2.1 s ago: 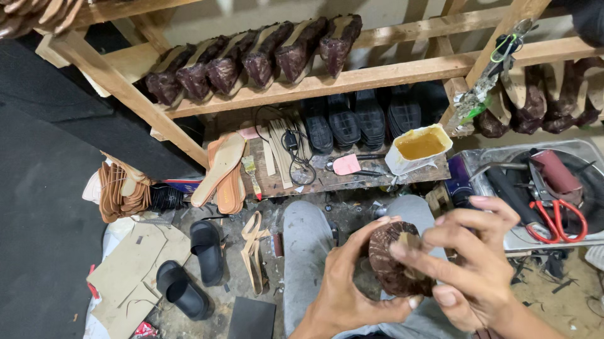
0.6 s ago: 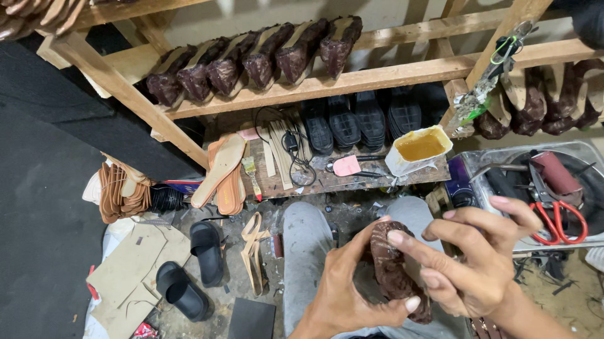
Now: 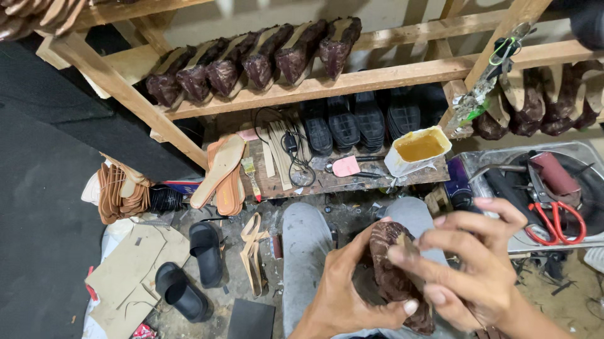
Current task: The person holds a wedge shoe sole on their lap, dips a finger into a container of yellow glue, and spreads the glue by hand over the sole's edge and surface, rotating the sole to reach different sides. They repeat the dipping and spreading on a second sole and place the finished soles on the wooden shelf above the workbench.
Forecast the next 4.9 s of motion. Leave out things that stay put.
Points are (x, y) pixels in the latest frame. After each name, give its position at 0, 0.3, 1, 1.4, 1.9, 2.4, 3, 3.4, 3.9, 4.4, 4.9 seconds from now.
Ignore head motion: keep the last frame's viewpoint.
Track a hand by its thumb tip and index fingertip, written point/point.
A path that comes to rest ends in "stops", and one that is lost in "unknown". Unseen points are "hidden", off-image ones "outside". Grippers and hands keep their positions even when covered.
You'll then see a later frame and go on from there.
brown wedge shoe sole with tan underside: (397, 274) (397, 274) (368, 258) (358, 263) (374, 255) (377, 261) (379, 264) (381, 266) (381, 271) stops
left hand: (409, 307)/(389, 223) (412, 308)/(389, 221) (325, 239)/(336, 211) (306, 242)/(325, 220) (345, 252)/(355, 208) (360, 262)/(359, 214) (363, 262)/(360, 213) (365, 261)/(362, 216) (365, 255)/(367, 214) (358, 246)/(367, 214) (366, 253)/(366, 215)
right hand: (425, 285)/(400, 250) (437, 286)/(403, 255) (467, 149)/(450, 137) (431, 160)/(416, 149) (434, 198)/(424, 168) (400, 257)/(394, 207) (407, 265)/(389, 222) (403, 260)/(392, 219) (404, 253)/(389, 210) (396, 252)/(384, 229) (413, 248)/(397, 220)

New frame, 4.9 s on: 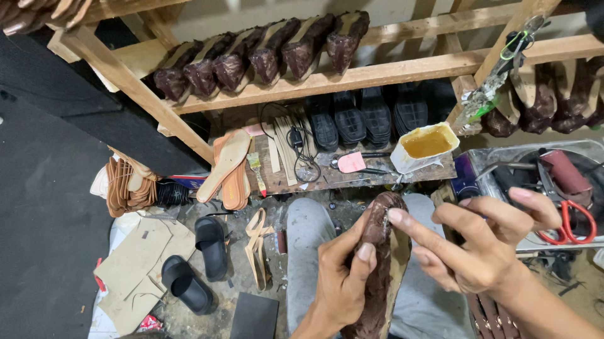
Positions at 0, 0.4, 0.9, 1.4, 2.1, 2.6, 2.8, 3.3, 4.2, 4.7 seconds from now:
brown wedge shoe sole with tan underside: (382, 268) (382, 269) (383, 269) (382, 268) (360, 261) (336, 265) (354, 257) (376, 250) (378, 259) (380, 263)
left hand: (371, 248)/(372, 210) (373, 251)/(372, 208) (374, 252)/(373, 208) (372, 254)/(372, 211) (314, 216)/(352, 207) (302, 236)/(327, 225) (318, 234)/(333, 215) (356, 235)/(353, 198) (362, 239)/(366, 200) (362, 239)/(368, 201)
right hand: (418, 243)/(403, 215) (424, 247)/(404, 214) (424, 234)/(409, 207) (418, 242)/(403, 212) (455, 188)/(427, 179) (447, 160)/(431, 135) (442, 152)/(423, 137) (422, 198)/(410, 173) (411, 253)/(386, 214) (412, 264)/(386, 223)

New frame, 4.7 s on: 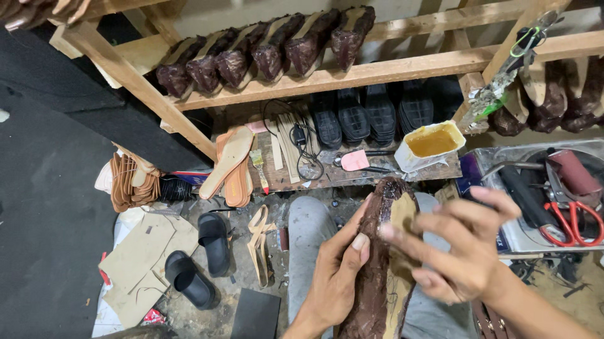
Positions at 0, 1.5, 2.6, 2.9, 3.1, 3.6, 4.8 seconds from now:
brown wedge shoe sole with tan underside: (382, 264) (381, 264) (361, 260) (353, 249) (355, 247) (374, 248) (379, 258)
left hand: (364, 240)/(371, 201) (367, 241)/(372, 202) (330, 222)/(359, 211) (322, 233)/(340, 207) (322, 236)/(344, 207) (355, 254)/(352, 215) (350, 257)/(356, 218)
right hand: (415, 266)/(389, 224) (422, 254)/(395, 221) (469, 131)/(451, 117) (442, 148)/(423, 127) (440, 150)/(423, 145) (417, 234)/(399, 180) (431, 270)/(394, 220)

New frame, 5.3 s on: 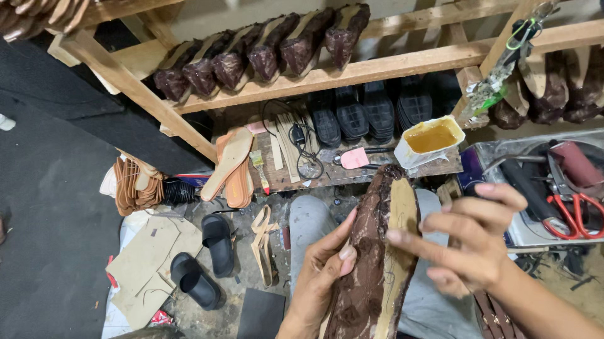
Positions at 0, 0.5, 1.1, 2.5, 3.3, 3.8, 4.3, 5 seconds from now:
brown wedge shoe sole with tan underside: (377, 256) (378, 255) (378, 257) (378, 255) (371, 247) (341, 241) (360, 224) (368, 230)
left hand: (349, 256)/(353, 216) (354, 254)/(354, 215) (356, 253)/(357, 213) (359, 261)/(356, 214) (376, 257)/(350, 211) (303, 242)/(331, 230) (333, 227)/(341, 195) (342, 237)/(345, 190)
right hand: (422, 270)/(390, 224) (426, 278)/(389, 244) (419, 253)/(391, 216) (425, 251)/(397, 221) (441, 217)/(409, 200) (439, 144)/(418, 125) (427, 184)/(415, 170) (404, 256)/(378, 213)

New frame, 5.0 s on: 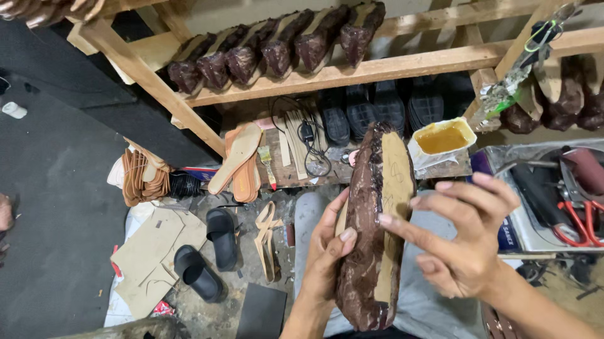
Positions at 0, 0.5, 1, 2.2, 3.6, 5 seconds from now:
brown wedge shoe sole with tan underside: (376, 228) (380, 228) (379, 227) (380, 237) (360, 211) (383, 284)
left hand: (351, 234)/(354, 187) (353, 235)/(357, 187) (353, 233)/(356, 188) (354, 238)/(362, 198) (362, 242)/(338, 209) (386, 320)/(359, 298)
right hand: (413, 254)/(388, 211) (416, 277)/(393, 229) (413, 290)/(386, 251) (413, 249)/(391, 220) (455, 142)/(450, 141) outside/(401, 333)

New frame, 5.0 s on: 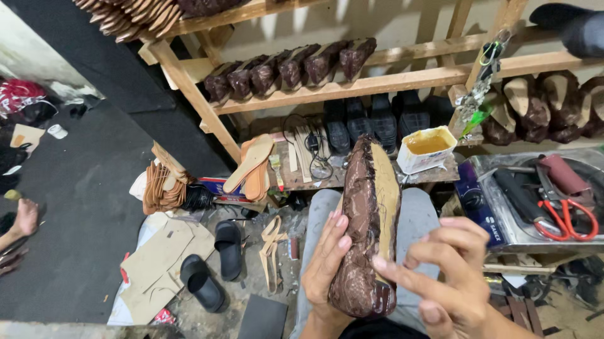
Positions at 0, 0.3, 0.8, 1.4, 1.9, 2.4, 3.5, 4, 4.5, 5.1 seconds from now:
brown wedge shoe sole with tan underside: (368, 229) (366, 241) (358, 250) (355, 239) (350, 230) (364, 211) (363, 216) (365, 214) (367, 216) (369, 217)
left hand: (371, 264)/(347, 237) (362, 271)/(345, 245) (339, 288)/(338, 250) (338, 266)/(334, 239) (336, 254)/(330, 226) (366, 240)/(351, 212) (364, 242)/(352, 215) (361, 233)/(354, 208) (366, 240)/(358, 212) (368, 238)/(359, 206)
right hand: (417, 294)/(379, 254) (412, 312)/(376, 267) (391, 299)/(374, 258) (436, 221)/(404, 217) (440, 159)/(422, 155) (383, 224)/(375, 198) (393, 245)/(376, 221) (399, 255)/(381, 229) (410, 251)/(389, 232) (418, 237)/(387, 220)

